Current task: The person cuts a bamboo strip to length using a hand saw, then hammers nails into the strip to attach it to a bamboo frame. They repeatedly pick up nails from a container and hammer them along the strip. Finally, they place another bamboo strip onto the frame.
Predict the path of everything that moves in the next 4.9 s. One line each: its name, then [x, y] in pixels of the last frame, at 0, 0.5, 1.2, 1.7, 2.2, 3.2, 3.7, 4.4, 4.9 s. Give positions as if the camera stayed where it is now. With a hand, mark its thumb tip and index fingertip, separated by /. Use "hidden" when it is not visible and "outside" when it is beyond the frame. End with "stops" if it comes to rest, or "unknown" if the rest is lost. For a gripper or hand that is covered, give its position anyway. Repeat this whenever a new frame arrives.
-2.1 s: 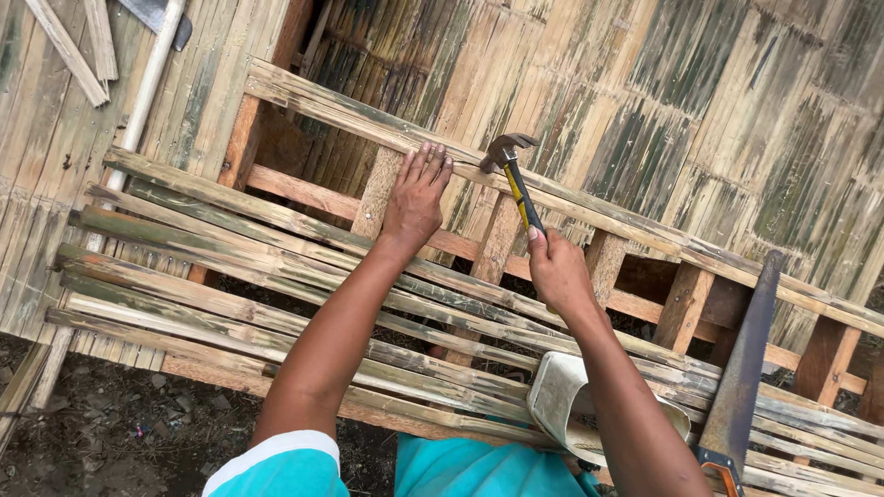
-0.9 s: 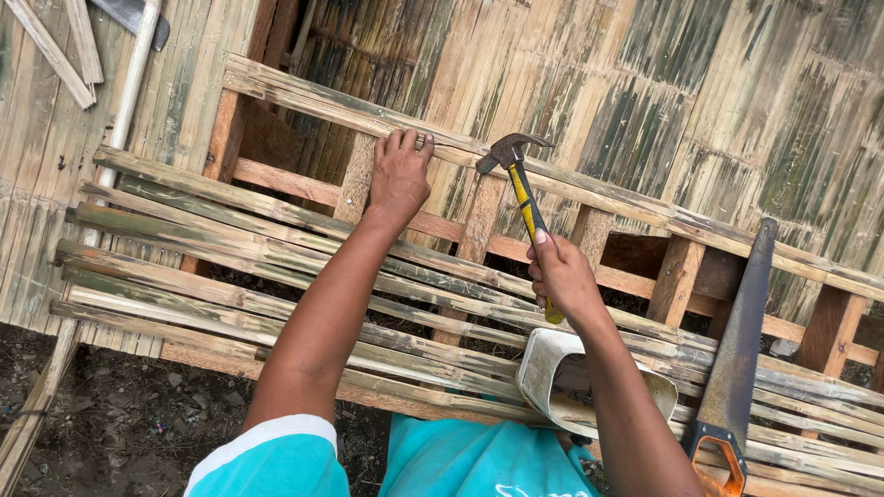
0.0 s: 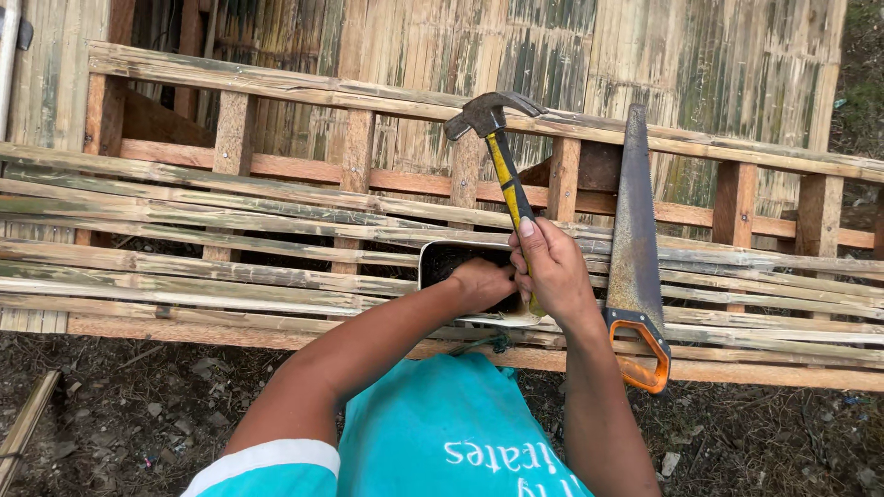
claw hammer with yellow and black handle: [510, 186] [451, 139] [283, 55] [248, 36] [257, 45] [250, 30] [269, 41] [284, 32] [495, 166]
left hand: [498, 293]/[506, 291] [471, 280]/[486, 280] [267, 65]/[268, 65] [264, 65]/[268, 57] [272, 69]/[274, 65] [275, 85]/[261, 60] [255, 83]/[257, 53] [251, 92]/[245, 41] [412, 162]/[423, 150]
right hand: [524, 222]/[512, 246] [481, 181]/[476, 209] [329, 99]/[350, 121] [311, 93]/[332, 110] [312, 99]/[331, 115] [303, 84]/[319, 97] [331, 94]/[351, 102] [337, 79]/[356, 92] [518, 208]/[503, 226]

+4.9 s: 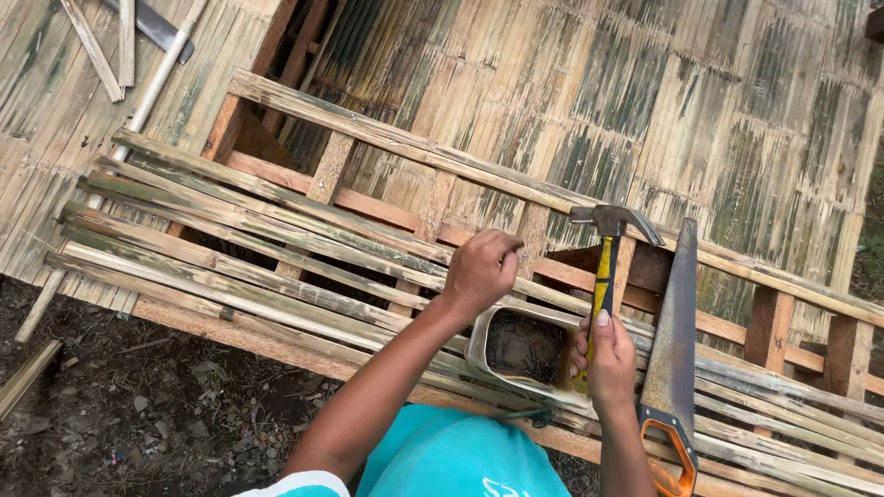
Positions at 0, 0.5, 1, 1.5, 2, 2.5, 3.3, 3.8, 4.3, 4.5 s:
claw hammer with yellow and black handle: [604, 283] [639, 406] [605, 404] [625, 434] stops
hand saw with orange handle: [671, 366] [671, 366] [671, 366] [640, 358] [626, 368] [548, 322] [548, 322] [637, 346] [720, 415] [750, 429]
white plastic nail container: [532, 353] [532, 353] [512, 361] [505, 359] stops
left hand: [507, 253]/[517, 243] [533, 363]/[514, 345] [569, 394]/[549, 385] [662, 453]/[670, 433] outside outside [814, 465]/[799, 445] [707, 457]/[686, 449] [769, 464]/[748, 457] [825, 485]/[807, 472]
right hand: [603, 315]/[582, 327] [624, 435]/[626, 428] [601, 431]/[614, 423] [644, 450]/[650, 458] outside outside outside outside [842, 492]/[827, 473] [853, 492]/[856, 478]

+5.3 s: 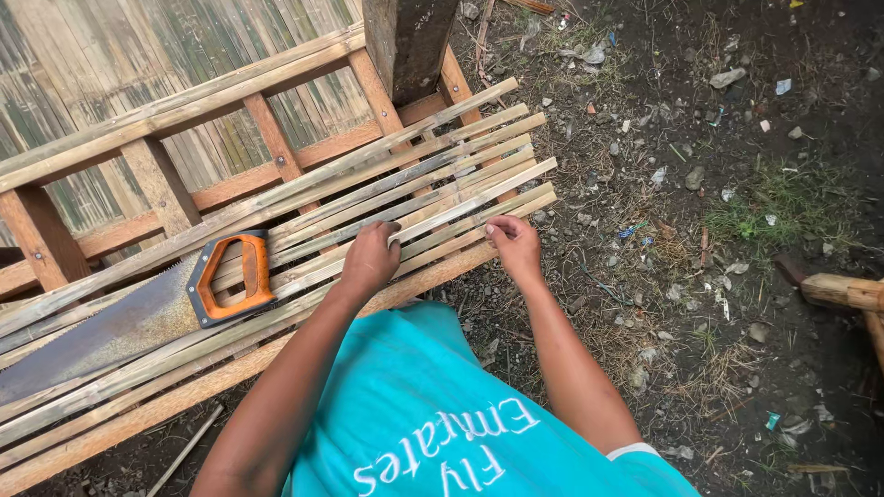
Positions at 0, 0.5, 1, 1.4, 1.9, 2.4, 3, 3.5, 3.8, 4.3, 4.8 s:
hand saw with orange handle: [117, 324] [123, 325] [158, 275] [171, 268] [142, 292] stops
long bamboo strip: [207, 348] [207, 348] [192, 331] [215, 306] [247, 296] [353, 255] [378, 234] [397, 237] [397, 247] [353, 269] [230, 222]
left hand: [395, 244]/[396, 230] [285, 293]/[246, 271] [284, 247]/[258, 251] [296, 233]/[266, 233] [329, 266]/[327, 254] [339, 272]/[335, 255] [321, 266]/[324, 250] [375, 250]/[362, 239] [275, 256]/[262, 250] [302, 275]/[291, 303] [185, 246]/[168, 243]
right hand: [487, 230]/[487, 226] [400, 239]/[404, 225] [464, 223]/[470, 210] [429, 230]/[421, 221] [382, 250]/[367, 244] [390, 248]/[375, 245] [457, 218]/[439, 203] [483, 217]/[472, 200] [489, 220]/[484, 204] [459, 223]/[450, 222] [304, 226]/[267, 175]

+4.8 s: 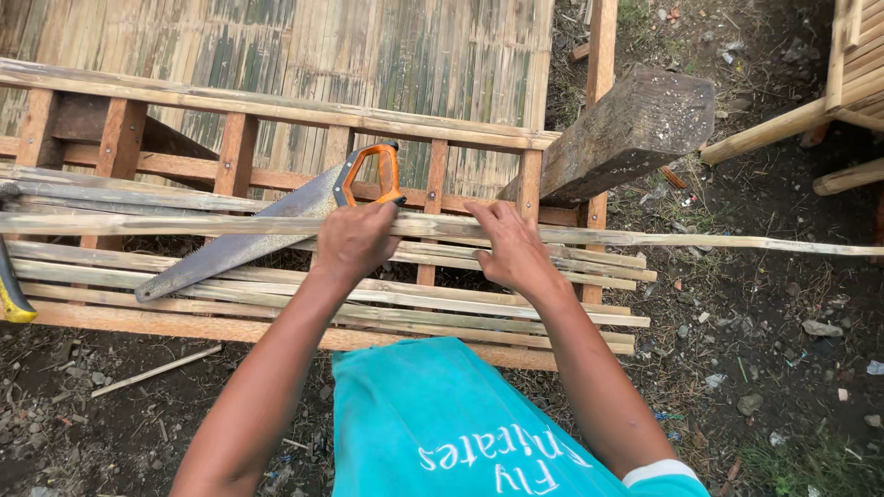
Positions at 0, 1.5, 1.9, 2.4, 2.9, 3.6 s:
long bamboo strip: [435, 228] [304, 124] [328, 126] [353, 103] [418, 128] [416, 132]
left hand: [392, 229]/[384, 222] [330, 138]/[335, 121] [345, 143]/[364, 129] [438, 119]/[442, 109] [539, 136]/[545, 125] [494, 151]/[500, 133]
right hand: [480, 255]/[475, 205] [388, 136]/[397, 129] [406, 146]/[411, 139] [521, 37]/[525, 10] [651, 132]/[664, 132] [612, 170]/[612, 171]

